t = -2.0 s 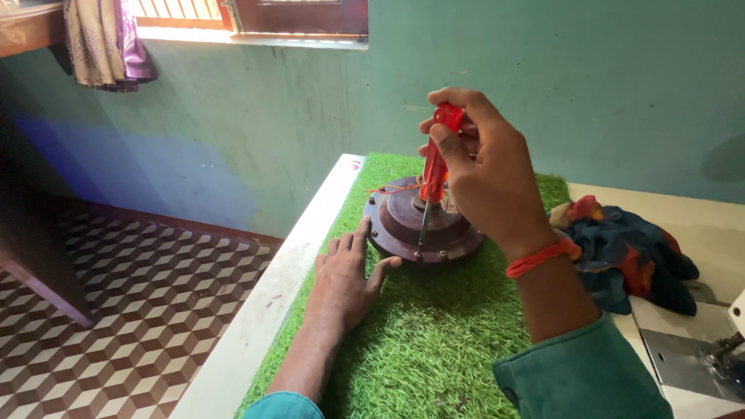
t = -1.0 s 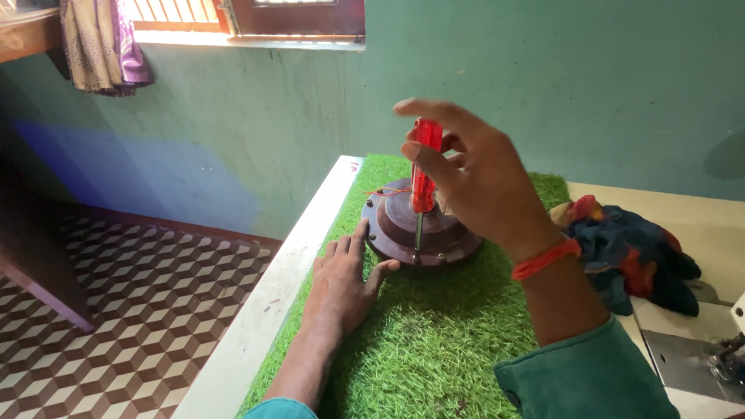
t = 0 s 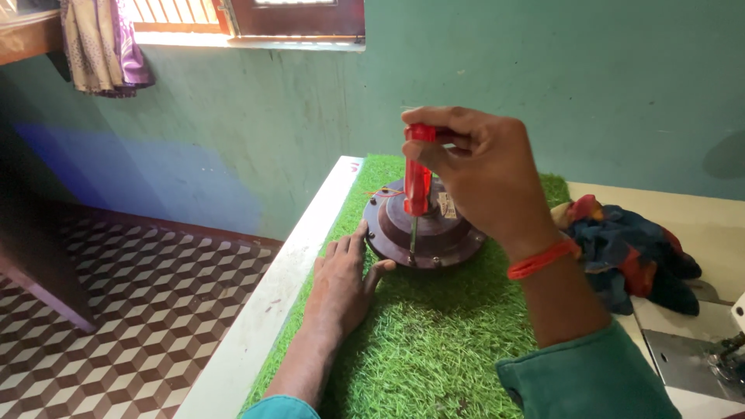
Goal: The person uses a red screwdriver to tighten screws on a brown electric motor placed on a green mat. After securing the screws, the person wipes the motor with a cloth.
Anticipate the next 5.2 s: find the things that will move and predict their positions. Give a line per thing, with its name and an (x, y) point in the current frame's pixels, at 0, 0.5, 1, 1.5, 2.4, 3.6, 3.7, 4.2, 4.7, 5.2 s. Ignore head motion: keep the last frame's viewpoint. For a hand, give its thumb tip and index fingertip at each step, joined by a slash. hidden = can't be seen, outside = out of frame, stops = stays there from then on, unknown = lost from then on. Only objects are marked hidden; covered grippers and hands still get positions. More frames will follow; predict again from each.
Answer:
red-handled screwdriver: (417, 189) (432, 199) (420, 212) (429, 203) (499, 182) (463, 197) (466, 197) (462, 200) (461, 202) (424, 185)
left hand: (391, 265)/(360, 217) (404, 277)/(369, 218) (408, 281)/(361, 233) (410, 282)/(366, 235) (399, 270)/(365, 231) (402, 263)/(359, 216) stops
right hand: (412, 150)/(407, 122) (424, 134)/(388, 130) (406, 137)/(420, 182) (427, 131)/(418, 174) (536, 71)/(529, 125) (483, 96)/(480, 145) (484, 97)/(484, 146) (482, 100)/(482, 149) (480, 102)/(478, 151) (410, 140)/(396, 122)

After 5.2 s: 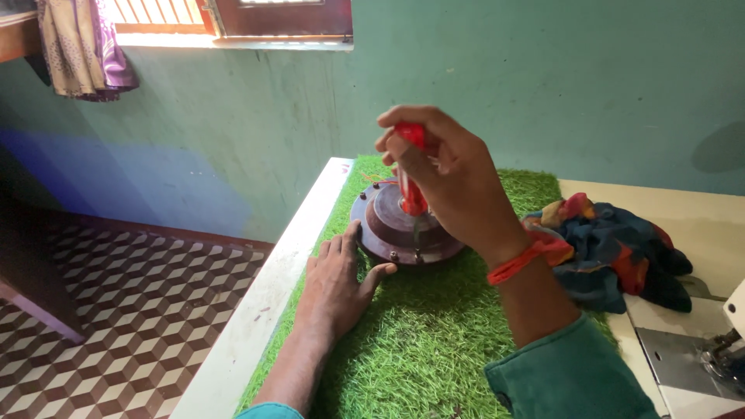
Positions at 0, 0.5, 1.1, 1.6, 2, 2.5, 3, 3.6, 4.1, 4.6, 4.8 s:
red-handled screwdriver: (412, 189) (416, 187) (421, 187) (433, 206) (435, 216) (429, 211) (429, 217) (420, 222) (418, 226) (448, 192) (438, 187)
left hand: (393, 269)/(349, 220) (394, 269)/(350, 220) (394, 270)/(348, 219) (396, 272)/(350, 221) (398, 274)/(353, 222) (398, 275)/(353, 227) (399, 272)/(355, 222) (399, 278)/(354, 229) (397, 279)/(354, 230) (392, 265)/(351, 226) (380, 261)/(347, 221)
right hand: (397, 144)/(382, 126) (404, 139)/(396, 117) (423, 133)/(396, 125) (405, 138)/(392, 177) (423, 132)/(437, 181) (439, 108)/(421, 164) (400, 162)/(385, 204) (404, 137)/(419, 189) (420, 141)/(421, 197) (444, 114)/(452, 152) (409, 144)/(427, 174)

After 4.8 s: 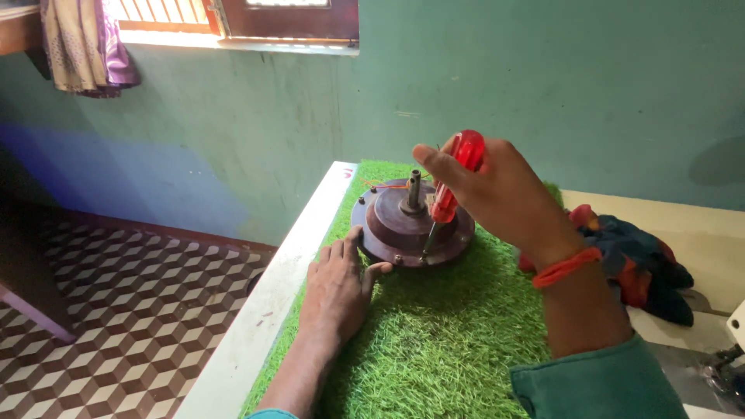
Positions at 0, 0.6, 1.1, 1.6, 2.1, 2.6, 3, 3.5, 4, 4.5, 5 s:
red-handled screwdriver: (449, 194) (474, 186) (469, 189) (467, 192) (466, 190) (454, 197) (451, 192) (452, 188) stops
left hand: (384, 266)/(352, 225) (384, 260)/(348, 219) (375, 257)/(347, 222) stops
right hand: (422, 150)/(438, 180) (456, 133)/(487, 162) (449, 139)/(482, 170) (446, 143)/(475, 170) (443, 144)/(472, 149) (440, 144)/(427, 117) (439, 138)/(418, 109) (445, 138)/(447, 119) (453, 138)/(444, 102) (451, 141)/(444, 109) (452, 139)/(445, 109)

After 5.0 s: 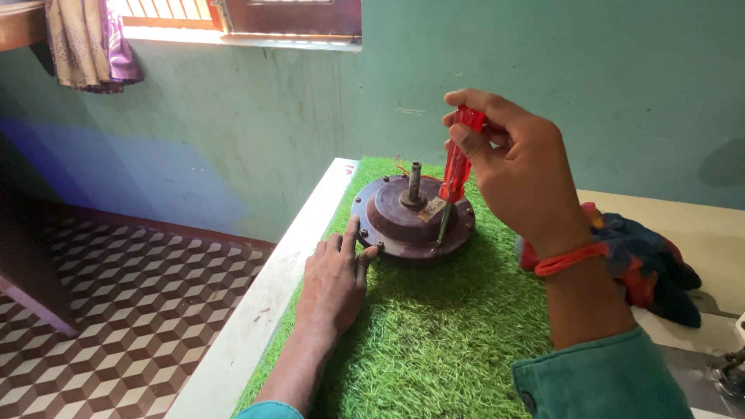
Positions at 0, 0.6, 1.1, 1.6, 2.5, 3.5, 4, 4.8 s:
red-handled screwdriver: (455, 176) (460, 181) (451, 184) (469, 172) (454, 172) (430, 180) (418, 173) (472, 267)
right hand: (455, 128)/(448, 98) (455, 131)/(450, 101) (456, 128)/(451, 101) (443, 138)/(447, 109) (433, 140)/(429, 106) (406, 153)/(418, 116) (407, 154)/(418, 117) (493, 223)/(500, 220)

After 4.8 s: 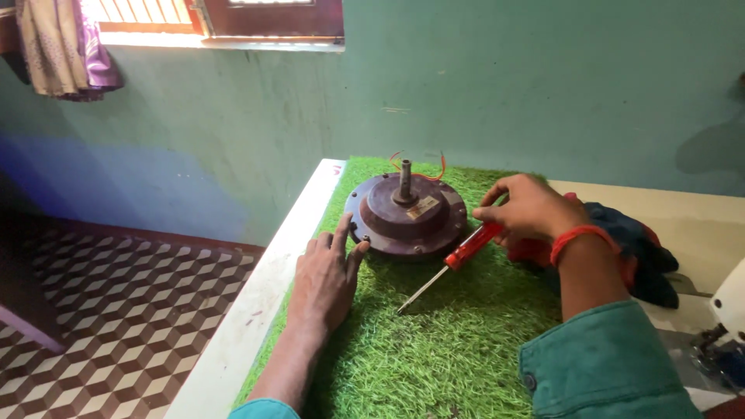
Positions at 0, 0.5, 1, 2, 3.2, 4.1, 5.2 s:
round brown electric motor: (405, 214) (405, 213) (390, 211) (398, 214) (405, 212) (394, 211) (396, 218)
blue and red patterned cloth: (608, 248) (571, 243) (395, 169) (466, 139) (408, 226) (461, 199) (495, 236)
left hand: (366, 245)/(344, 210) (365, 241)/(333, 220) (364, 249)/(337, 220) (336, 265)/(353, 233) (357, 267)/(351, 252) (345, 257)/(338, 214) (381, 264)/(343, 210)
right hand: (479, 216)/(486, 212) (562, 226)/(560, 208) (401, 194)/(388, 167) (489, 123)/(477, 129) (344, 257)/(341, 254) (490, 166)/(471, 149) (439, 198)/(462, 188)

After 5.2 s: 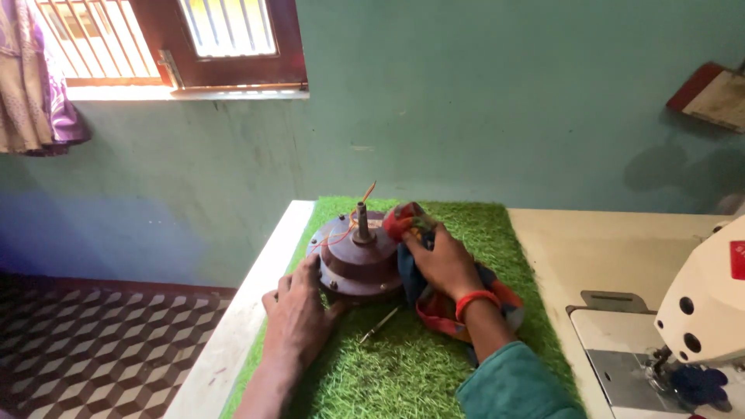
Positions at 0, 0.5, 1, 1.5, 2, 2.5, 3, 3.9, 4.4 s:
round brown electric motor: (362, 256) (361, 256) (361, 248) (365, 250) (345, 235) (343, 233) (312, 216) (270, 231) (275, 225)
blue and red patterned cloth: (442, 277) (441, 278) (427, 263) (418, 253) (387, 240) (384, 234) (357, 291) (333, 277) (313, 226)
left hand: (350, 304)/(309, 252) (352, 303)/(317, 247) (346, 293)/(316, 243) (344, 289)/(319, 264) (331, 276)/(310, 275) (323, 273)/(302, 277) (293, 273)/(285, 264) (272, 259)/(278, 255) (279, 257)/(283, 256)
right hand: (403, 234)/(425, 221) (414, 241)/(417, 219) (411, 213)/(417, 201) (415, 198)/(426, 188) (395, 191)/(402, 179) (392, 219)/(398, 192) (338, 282)/(327, 264) (341, 259)/(329, 230) (320, 196)/(321, 186)

